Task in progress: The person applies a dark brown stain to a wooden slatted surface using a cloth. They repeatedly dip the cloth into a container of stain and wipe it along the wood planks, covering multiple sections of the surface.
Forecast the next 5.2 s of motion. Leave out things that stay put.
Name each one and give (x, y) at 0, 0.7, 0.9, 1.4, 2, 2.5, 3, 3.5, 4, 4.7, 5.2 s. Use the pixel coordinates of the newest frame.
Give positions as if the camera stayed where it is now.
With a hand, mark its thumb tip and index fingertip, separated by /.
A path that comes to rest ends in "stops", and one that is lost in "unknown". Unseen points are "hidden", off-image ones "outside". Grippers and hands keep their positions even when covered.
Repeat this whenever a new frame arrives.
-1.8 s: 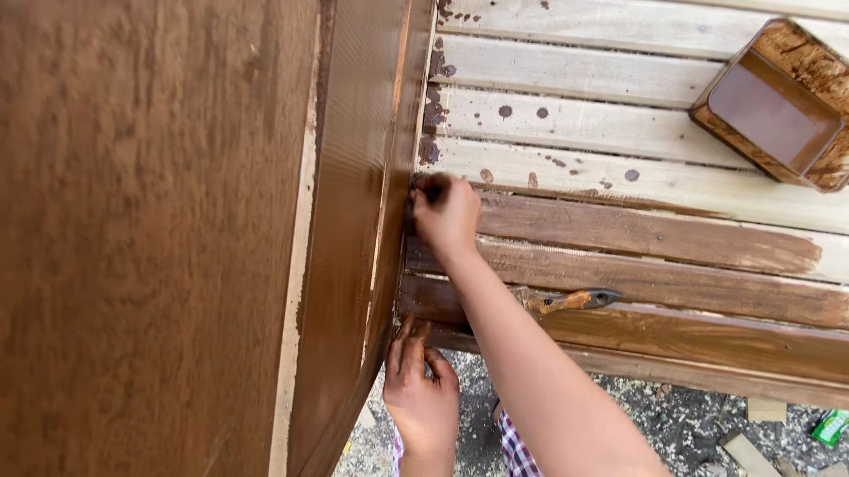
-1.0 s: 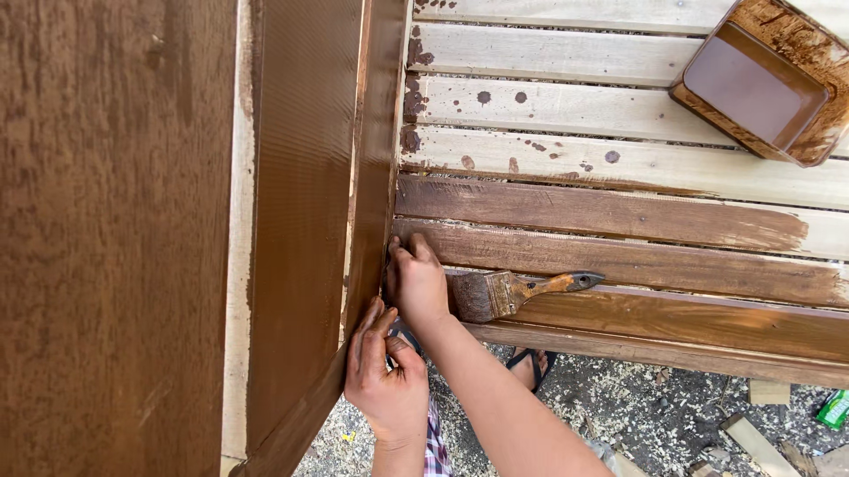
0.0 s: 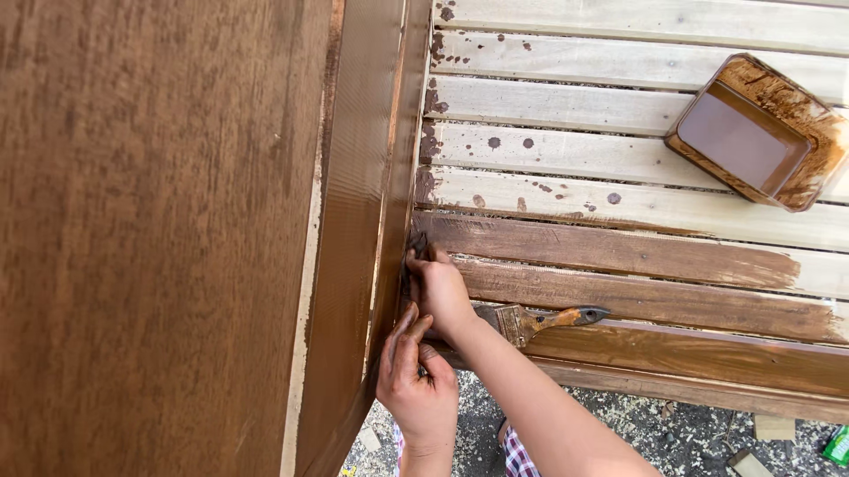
small dark stain-soaked cloth: (419, 246) (511, 252) (578, 262) (527, 261) (451, 265) (786, 315) (506, 310) (610, 328) (583, 313) (534, 315) (651, 266)
paintbrush with orange and black handle: (536, 323) (536, 323) (536, 323) (536, 323) (536, 323) (536, 323) (493, 293) (479, 264) (465, 233) (514, 306) (462, 325)
left hand: (414, 345)/(422, 315) (452, 290)/(438, 270) (459, 289)/(446, 276) (456, 293)/(435, 279) (445, 294)/(428, 279) (442, 289)/(429, 286) (437, 279)/(424, 275) (472, 269)/(456, 259) (460, 234)/(441, 225) (486, 311)/(496, 295) (491, 355)/(496, 345)
right hand: (414, 278)/(406, 260) (532, 278)/(516, 263) (595, 286)/(576, 268) (540, 281)/(521, 268) (466, 268)/(452, 259) (769, 325)/(769, 307) (529, 338)/(516, 317) (606, 333)/(621, 322) (590, 325)/(595, 311) (535, 332)/(524, 308) (648, 272)/(660, 254)

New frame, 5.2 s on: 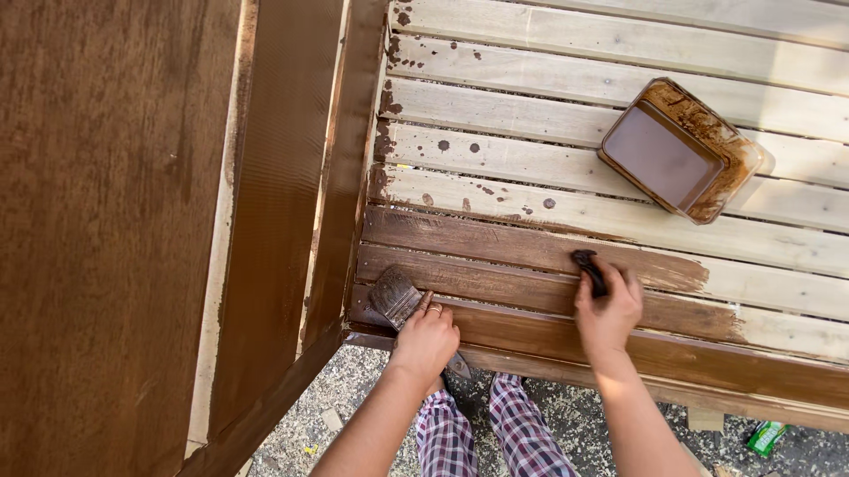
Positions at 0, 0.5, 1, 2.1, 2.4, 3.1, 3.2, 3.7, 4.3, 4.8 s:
small dark stain-soaked cloth: (589, 269) (459, 240) (412, 227) (556, 240) (445, 191) (680, 213) (682, 183) (669, 182) (612, 261) (504, 238)
paintbrush with orange and black handle: (414, 315) (416, 340) (417, 327) stops
left hand: (441, 345)/(447, 336) (408, 279)/(395, 257) (431, 266)/(384, 227) (433, 274)/(386, 240) (426, 281)/(379, 246) (418, 279)/(389, 269) (418, 280)/(389, 270) (414, 280)/(384, 268) (414, 278)/(366, 246) (412, 280)/(367, 249)
right hand: (587, 274)/(597, 259) (475, 254)/(461, 236) (430, 231)/(414, 215) (554, 247)/(552, 235) (450, 197)/(453, 191) (680, 207)/(681, 197) (668, 183)/(674, 175) (654, 186)/(665, 177) (610, 266)/(616, 260) (493, 259)/(493, 241)

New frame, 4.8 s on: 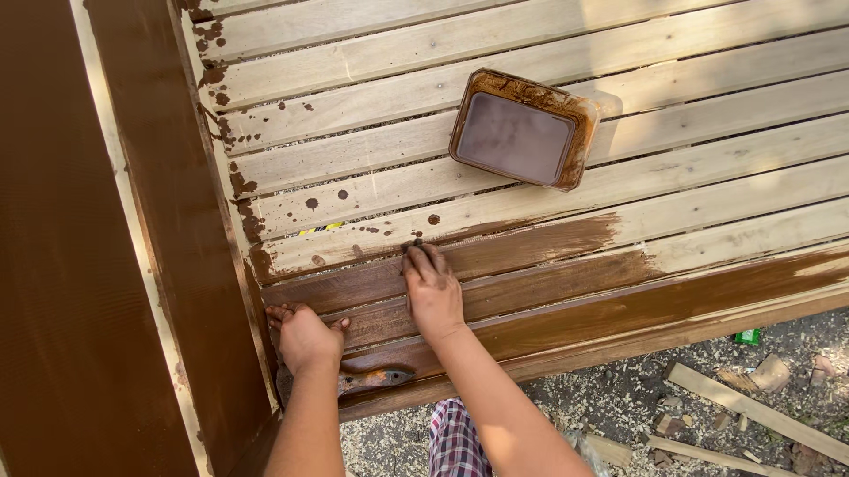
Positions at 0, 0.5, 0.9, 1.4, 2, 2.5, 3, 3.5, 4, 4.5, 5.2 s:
small dark stain-soaked cloth: (415, 248) (516, 231) (457, 271) (610, 241) (739, 237) (494, 135) (534, 113) (551, 140) (760, 193) (625, 255) (711, 259)
left hand: (347, 321)/(293, 309) (352, 325)/(315, 325) (339, 325)/(289, 315) (371, 313)/(319, 285) (484, 270)/(412, 262) (485, 267)/(423, 265) (486, 269)/(419, 263) (485, 271)/(424, 269) (477, 276)/(423, 274) (470, 280)/(420, 283) (459, 283)/(408, 284)
right hand: (413, 271)/(406, 255) (511, 249)/(513, 228) (470, 292)/(449, 271) (603, 257)/(606, 241) (741, 251)/(730, 229) (516, 150)/(496, 137) (532, 122)/(530, 97) (546, 145)/(544, 127) (758, 198)/(758, 180) (626, 276)/(621, 249) (697, 265)/(698, 250)

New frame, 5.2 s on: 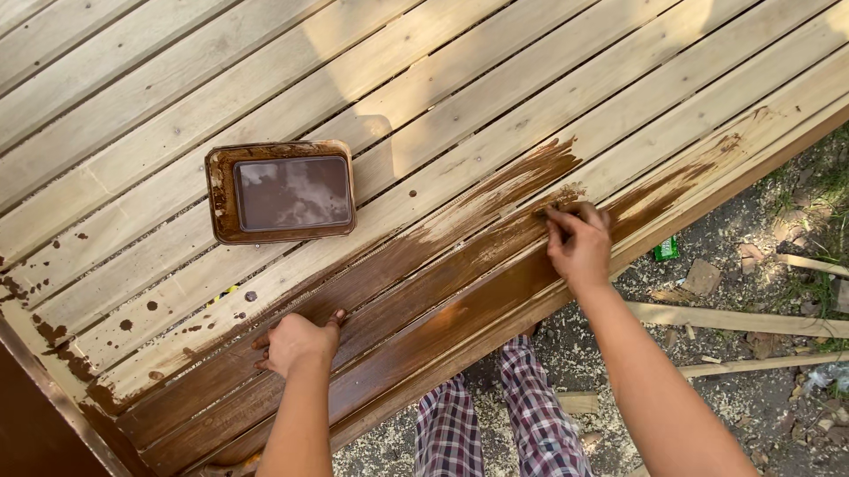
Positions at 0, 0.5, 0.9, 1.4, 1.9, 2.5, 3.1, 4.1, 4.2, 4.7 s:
small dark stain-soaked cloth: (561, 215) (351, 274) (632, 89) (492, 205) (717, 38) (601, 140) (514, 226) (558, 198) (633, 151) (500, 230)
left hand: (342, 318)/(296, 335) (330, 319)/(259, 328) (460, 256)/(392, 236) (467, 225)/(411, 209) (484, 225)/(436, 205) (479, 201)/(438, 178) (459, 267)/(420, 241) (512, 263)/(466, 234) (525, 252)/(470, 227) (445, 300)/(400, 293)
right hand: (551, 224)/(548, 210) (362, 287)/(348, 272) (632, 88)/(629, 76) (501, 239)/(490, 201) (700, 67)/(712, 34) (603, 173)/(591, 142) (539, 261)/(511, 224) (583, 213)/(560, 204) (652, 161)/(635, 157) (500, 238)/(489, 230)

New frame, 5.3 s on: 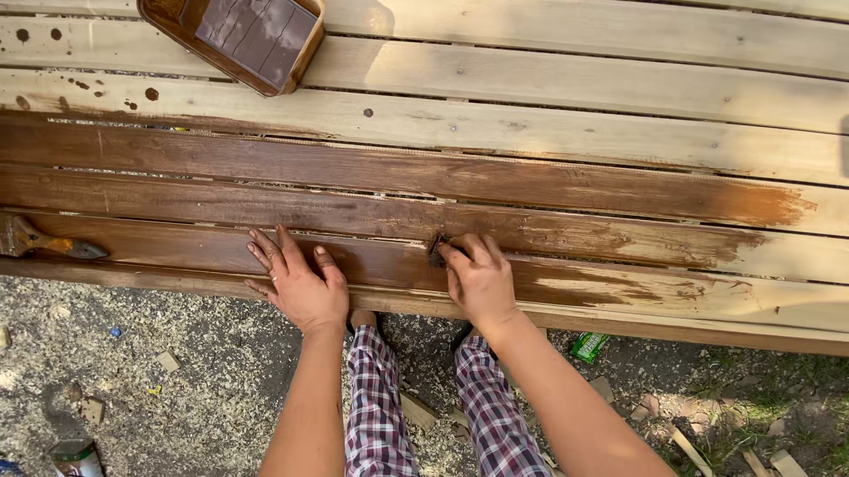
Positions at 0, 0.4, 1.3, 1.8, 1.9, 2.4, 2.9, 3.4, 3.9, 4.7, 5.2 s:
small dark stain-soaked cloth: (440, 249) (374, 239) (459, 200) (312, 191) (339, 201) (396, 200) (509, 210) (328, 235) (430, 235) (197, 213) (450, 248)
left hand: (318, 252)/(277, 226) (319, 246)/(282, 210) (337, 246)/(300, 209) (341, 247)/(301, 211) (341, 245)/(301, 209) (340, 244)/(300, 209) (340, 246)/(292, 213) (338, 253)/(276, 217) (354, 249)/(293, 203) (139, 238)/(85, 220) (241, 229)/(185, 191)
right hand: (452, 267)/(442, 245) (400, 258)/(383, 239) (489, 217)/(471, 194) (345, 206)/(317, 186) (374, 209)/(346, 192) (412, 213)/(397, 189) (524, 225)/(496, 198) (345, 244)/(321, 225) (445, 239)/(417, 227) (225, 222)/(191, 211) (462, 256)/(438, 234)

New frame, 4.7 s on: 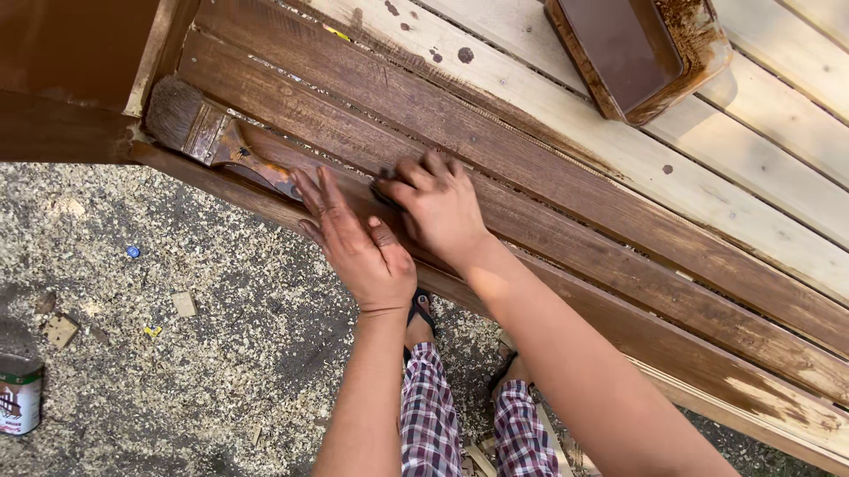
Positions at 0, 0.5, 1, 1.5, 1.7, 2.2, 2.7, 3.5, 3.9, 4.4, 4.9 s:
small dark stain-soaked cloth: (386, 191) (620, 315) (559, 278) (517, 239) (415, 139) (663, 239) (432, 113) (626, 64) (621, 71) (658, 162) (548, 180)
left hand: (374, 211)/(318, 167) (421, 222)/(388, 164) (418, 231)/(382, 169) (411, 235)/(379, 171) (408, 232)/(377, 172) (412, 231)/(382, 173) (406, 230)/(375, 172) (394, 214)/(362, 163) (400, 214)/(368, 162) (401, 219)/(377, 169) (397, 222)/(373, 176)
right hand: (409, 210)/(385, 187) (626, 327)/(616, 300) (561, 291)/(579, 274) (522, 242)/(541, 221) (419, 169)/(425, 128) (657, 268)/(661, 241) (446, 157)/(435, 99) (615, 71)/(618, 50) (610, 81)/(615, 60) (644, 155)/(656, 138) (543, 193)/(545, 173)

